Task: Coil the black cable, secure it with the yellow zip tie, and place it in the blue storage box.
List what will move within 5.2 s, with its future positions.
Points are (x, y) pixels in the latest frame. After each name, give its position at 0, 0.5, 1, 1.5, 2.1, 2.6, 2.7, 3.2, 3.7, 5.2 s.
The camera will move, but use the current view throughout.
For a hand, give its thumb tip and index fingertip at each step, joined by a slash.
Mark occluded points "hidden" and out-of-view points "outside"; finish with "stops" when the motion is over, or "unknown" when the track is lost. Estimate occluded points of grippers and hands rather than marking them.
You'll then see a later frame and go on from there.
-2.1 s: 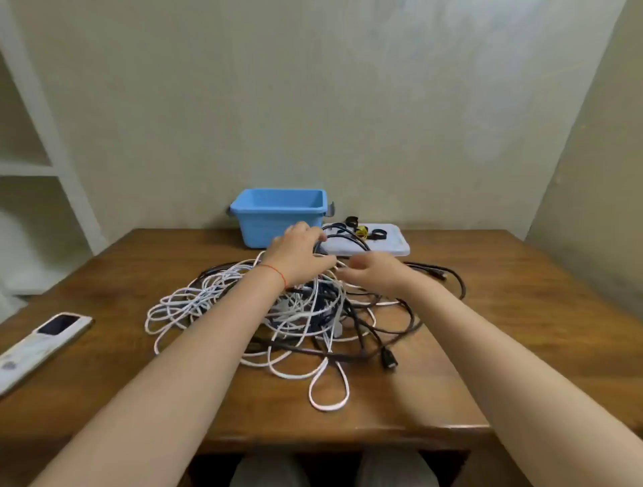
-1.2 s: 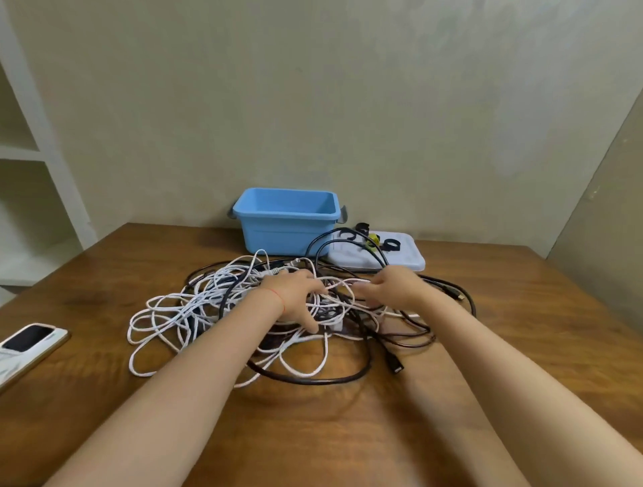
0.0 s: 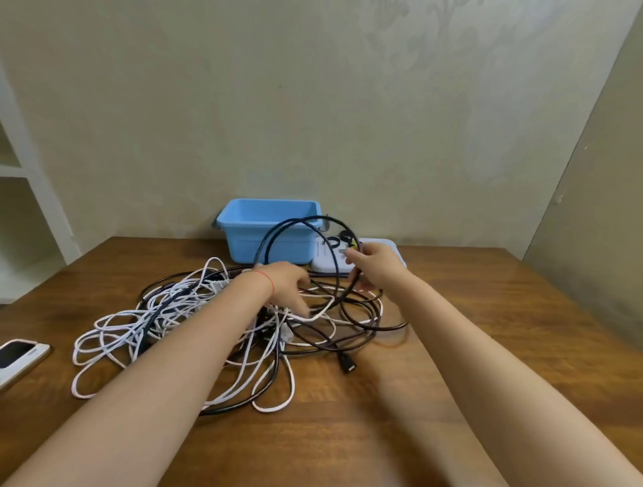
thick black HDMI cable: (332, 271) (377, 263) (376, 290) (378, 295) (459, 294) (441, 296) (445, 297) (451, 296) (447, 315) (449, 289)
tangle of white and black cables: (191, 326) (178, 319) (189, 320) stops
left hand: (320, 307)/(316, 283) (253, 271)/(255, 267) (333, 303)/(335, 288) (332, 291)/(342, 259) (319, 257)/(322, 255) (351, 265)/(353, 263) (337, 274)/(336, 276) (360, 270)/(358, 277) (327, 280)/(317, 288) (336, 233)/(331, 264)
right hand: (347, 251)/(347, 262) (491, 244)/(489, 242) (375, 284)/(383, 270) (360, 296)/(382, 309) (529, 306)/(519, 304) (390, 286)/(381, 271) (416, 272)/(405, 266) (376, 264)/(361, 242) (412, 287)/(396, 276) (461, 230)/(468, 235)

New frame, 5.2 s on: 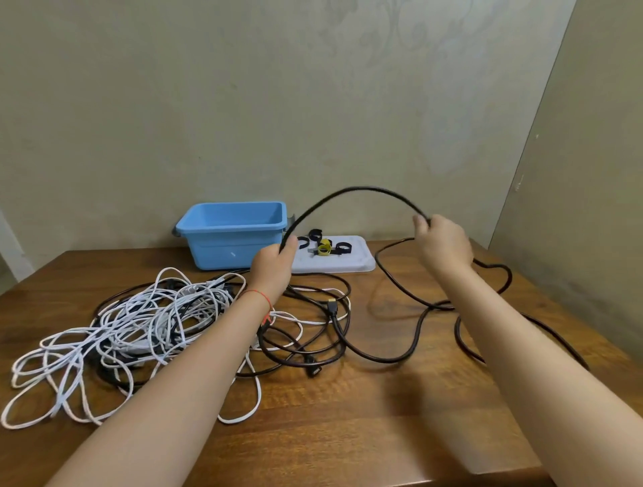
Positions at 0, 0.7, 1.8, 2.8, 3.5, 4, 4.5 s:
thick black HDMI cable: (412, 281) (410, 292) (398, 294) (364, 319) (341, 301) (335, 297) (339, 291)
left hand: (295, 233)/(291, 265) (313, 248)/(306, 265) (270, 230)/(270, 259) (323, 275)/(314, 297) (285, 261)/(290, 270) (278, 267)/(286, 255) (268, 270)/(281, 268)
right hand: (418, 222)/(426, 227) (428, 243)/(422, 241) (340, 257)/(326, 257) (325, 282)/(328, 290) (347, 268)/(338, 279) (331, 268)/(306, 283) (289, 321)/(291, 326)

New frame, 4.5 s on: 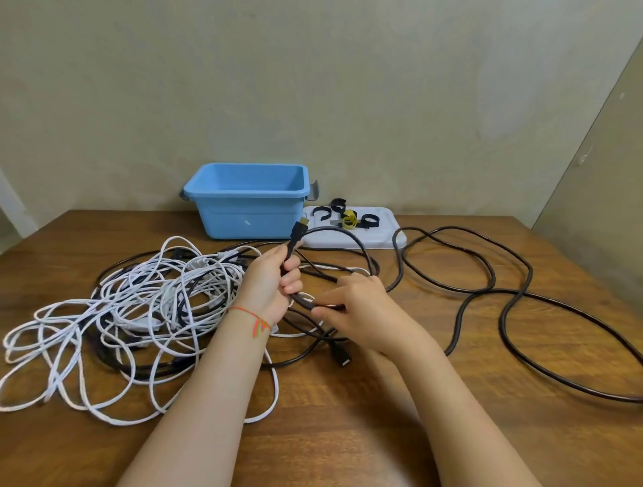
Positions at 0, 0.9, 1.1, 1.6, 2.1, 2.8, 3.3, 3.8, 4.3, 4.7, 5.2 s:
thick black HDMI cable: (372, 276) (349, 277) (352, 258) (350, 273) (363, 277) (355, 246) (364, 256) (359, 321) (366, 355) (361, 290) (353, 295)
left hand: (288, 246)/(304, 244) (305, 250)/(313, 258) (308, 241)/(322, 250) (305, 259)/(318, 268) (320, 244)/(337, 253) (337, 241)/(368, 257) (311, 225)/(328, 239) (339, 256)/(350, 274) (367, 284)/(364, 294) (336, 238)/(344, 257) (327, 235)/(336, 251)
right hand: (313, 308)/(314, 313) (362, 233)/(358, 245) (377, 249)/(366, 253) (380, 259)/(376, 253) (395, 266)/(383, 271) (349, 266)/(338, 267) (442, 268)/(427, 257) (450, 292)/(432, 311) (350, 287)/(350, 291) (396, 253)/(387, 260) (371, 259)/(373, 271)

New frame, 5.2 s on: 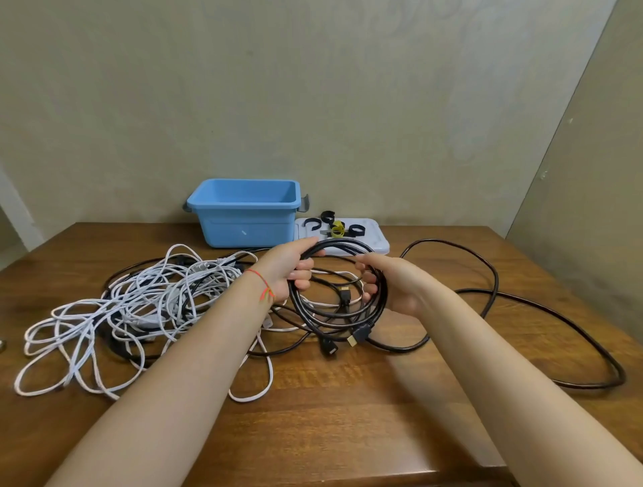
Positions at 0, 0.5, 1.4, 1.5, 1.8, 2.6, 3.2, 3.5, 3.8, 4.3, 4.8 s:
thick black HDMI cable: (339, 291) (348, 251) (335, 311) (337, 310) (334, 308) (353, 244) (361, 243) (364, 228) (362, 237) (352, 283) (377, 214)
left hand: (315, 240)/(323, 253) (309, 232)/(332, 244) (344, 210)/(324, 258) (343, 211)/(329, 261) (340, 207)/(337, 250) (315, 200)/(329, 224) (340, 193)/(338, 225) (353, 213)/(350, 232) (340, 223)/(335, 232) (362, 210)/(352, 232) (325, 207)/(354, 233)
right hand: (353, 259)/(356, 269) (393, 241)/(377, 255) (319, 257)/(332, 269) (319, 258)/(330, 269) (319, 257)/(315, 242) (397, 222)/(391, 226) (396, 187)/(409, 230) (422, 180)/(417, 231) (404, 181)/(418, 226) (354, 227)/(354, 246) (408, 180)/(425, 213)

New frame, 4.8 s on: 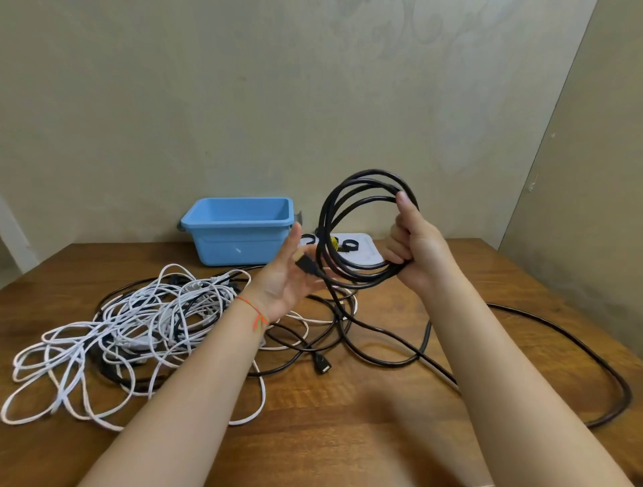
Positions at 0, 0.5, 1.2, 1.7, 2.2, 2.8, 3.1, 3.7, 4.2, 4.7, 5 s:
thick black HDMI cable: (366, 231) (359, 251) (343, 293) (302, 261) (314, 293) (312, 289) (307, 264) (302, 313) (309, 277) (285, 232) (318, 281)
left hand: (312, 226)/(343, 250) (345, 244)/(339, 264) (339, 247)/(329, 267) (273, 219)/(267, 244) (327, 262)/(312, 274) (317, 230)/(319, 248) (272, 221)/(274, 241) (320, 278)/(291, 291) (273, 199)/(301, 236) (244, 203)/(253, 219) (300, 234)/(295, 257)
right hand: (394, 197)/(411, 229) (381, 234)/(392, 260) (359, 230)/(357, 267) (316, 335)/(321, 357) (369, 263)/(375, 272) (313, 265)/(308, 261) (329, 327)/(357, 349) (403, 277)/(429, 270) (294, 234)/(289, 264) (350, 281)/(385, 299) (380, 272)/(399, 283)

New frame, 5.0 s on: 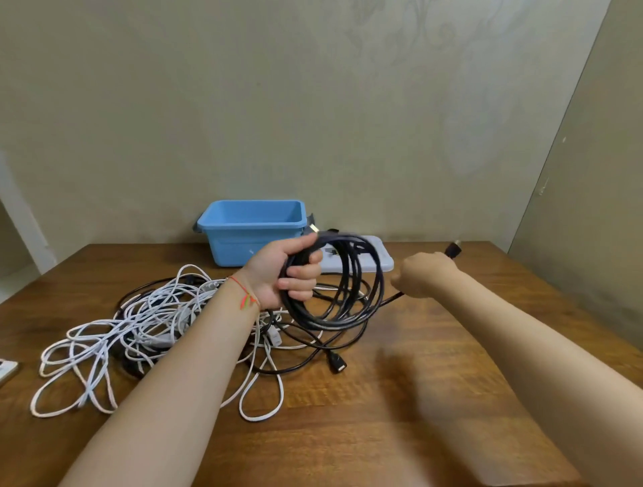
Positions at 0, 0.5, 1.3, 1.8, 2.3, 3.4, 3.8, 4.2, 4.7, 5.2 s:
thick black HDMI cable: (334, 282) (334, 307) (369, 332) (375, 350) (375, 350) (372, 342) (361, 321) (351, 308) (349, 310) (353, 303)
left hand: (318, 236)/(314, 258) (348, 269)/(333, 286) (341, 248)/(350, 282) (356, 291)/(364, 301) (368, 290)/(377, 304) (354, 289)/(370, 290) (351, 270)/(363, 273) (333, 268)/(340, 272) (331, 270)/(337, 275) (336, 260)/(345, 266)
right hand: (394, 274)/(412, 285) (380, 261)/(378, 263) (336, 277)/(327, 259) (359, 285)/(359, 300) (381, 299)/(374, 302) (366, 294)/(370, 294) (353, 284)/(357, 286) (360, 250)/(346, 249) (346, 257)/(341, 254) (357, 246)/(356, 241)

